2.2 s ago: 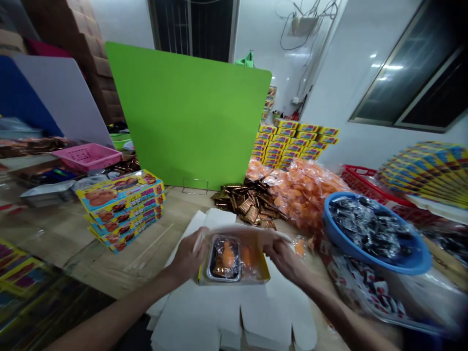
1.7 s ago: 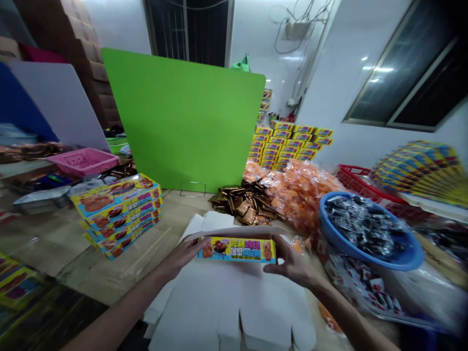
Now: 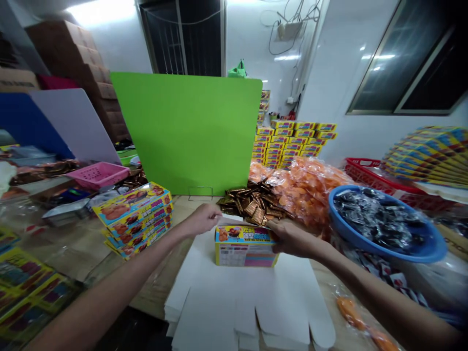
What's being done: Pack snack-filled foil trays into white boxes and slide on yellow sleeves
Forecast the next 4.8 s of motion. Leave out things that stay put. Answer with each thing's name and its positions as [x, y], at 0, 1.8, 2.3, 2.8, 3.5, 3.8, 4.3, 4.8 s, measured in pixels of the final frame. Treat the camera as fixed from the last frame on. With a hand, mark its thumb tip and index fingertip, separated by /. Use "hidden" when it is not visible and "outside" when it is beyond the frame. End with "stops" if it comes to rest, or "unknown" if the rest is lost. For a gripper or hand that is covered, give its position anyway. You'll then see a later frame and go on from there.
yellow printed snack box: [246, 246] [270, 248] [270, 247] [273, 247] [276, 249] [273, 245] [252, 237] [121, 190]
left hand: [218, 222]/[219, 228] [260, 260]/[277, 248] [260, 246]/[271, 237] [262, 253]/[271, 245] [271, 255]/[275, 243] [267, 246]/[269, 232] [240, 240]/[244, 233] [133, 189]/[137, 184]
right hand: [276, 247]/[270, 237] outside unknown

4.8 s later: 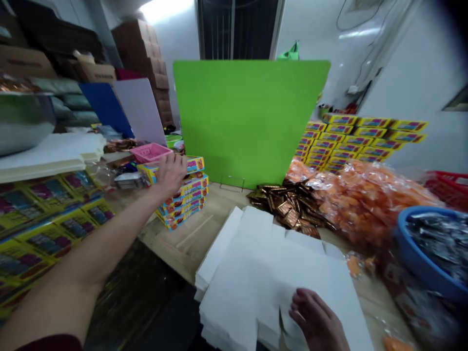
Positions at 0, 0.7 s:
left hand: [182, 168]/[185, 164] [223, 218]/[220, 215]
right hand: [304, 295]/[299, 296] [212, 245]/[219, 246]

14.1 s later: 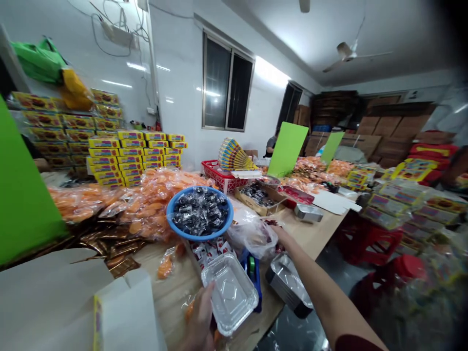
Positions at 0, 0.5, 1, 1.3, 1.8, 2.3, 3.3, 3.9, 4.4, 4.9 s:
foil tray: hidden [233, 298] [221, 319] [211, 336] [192, 316] [193, 314] outside outside stops
red and green sachet: hidden [280, 228] [244, 275] [200, 333] [179, 316] [175, 322] outside hidden hidden hidden
small dark red sachet: hidden hidden [220, 286] [288, 265] hidden hidden hidden hidden hidden hidden
white and red sachet: hidden hidden hidden hidden hidden [182, 304] outside outside stops
black wrapped snack: hidden hidden hidden hidden hidden [199, 234] outside outside stops

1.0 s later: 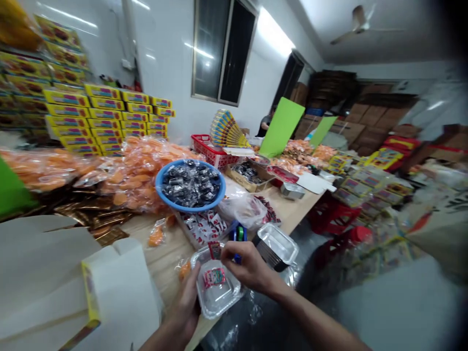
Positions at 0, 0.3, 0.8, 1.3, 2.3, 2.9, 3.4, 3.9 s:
foil tray: [214, 277] [205, 289] [187, 275] [188, 274] [60, 329] outside stops
red and green sachet: [238, 242] [198, 288] [178, 276] [174, 280] outside hidden hidden hidden
small dark red sachet: [215, 251] [275, 234] hidden hidden hidden hidden hidden hidden
white and red sachet: hidden hidden hidden [180, 266] outside hidden hidden hidden
black wrapped snack: hidden hidden hidden [195, 204] outside hidden hidden hidden
right hand: [229, 258]/[228, 265] [277, 237]/[279, 239] [218, 221]/[214, 224] [199, 214]/[198, 214] [85, 297]/[95, 291] [44, 290]/[49, 276] [63, 244]/[68, 233] [113, 213]/[115, 212]

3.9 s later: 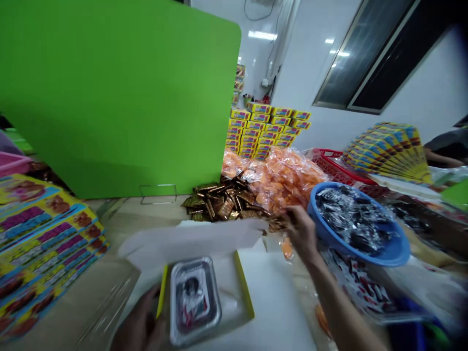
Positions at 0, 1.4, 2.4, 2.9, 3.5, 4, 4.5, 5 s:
yellow printed snack box: hidden [211, 261] [215, 264] [215, 264] [215, 264] [216, 271] [219, 299] [226, 290]
foil tray: [195, 297] [195, 297] [195, 297] [195, 297] [195, 297] [195, 297] [207, 303] hidden
bronze foil packet: [278, 222] [207, 281] [207, 281] [207, 281] [207, 281] [207, 281] [206, 292] hidden
wrapped orange nugget piece: [287, 249] [287, 244] [237, 273] [241, 275] [241, 275] [241, 282] [241, 290] hidden
wrapped orange wing piece: hidden hidden outside outside [361, 319] [219, 287] [218, 292] hidden
right hand: [283, 215]/[282, 214] [293, 243]/[286, 237] [240, 300]/[237, 296] [357, 347]/[361, 331] [372, 331]/[362, 330] [233, 270]/[235, 267] [256, 268]/[254, 268] [262, 313]/[254, 264]

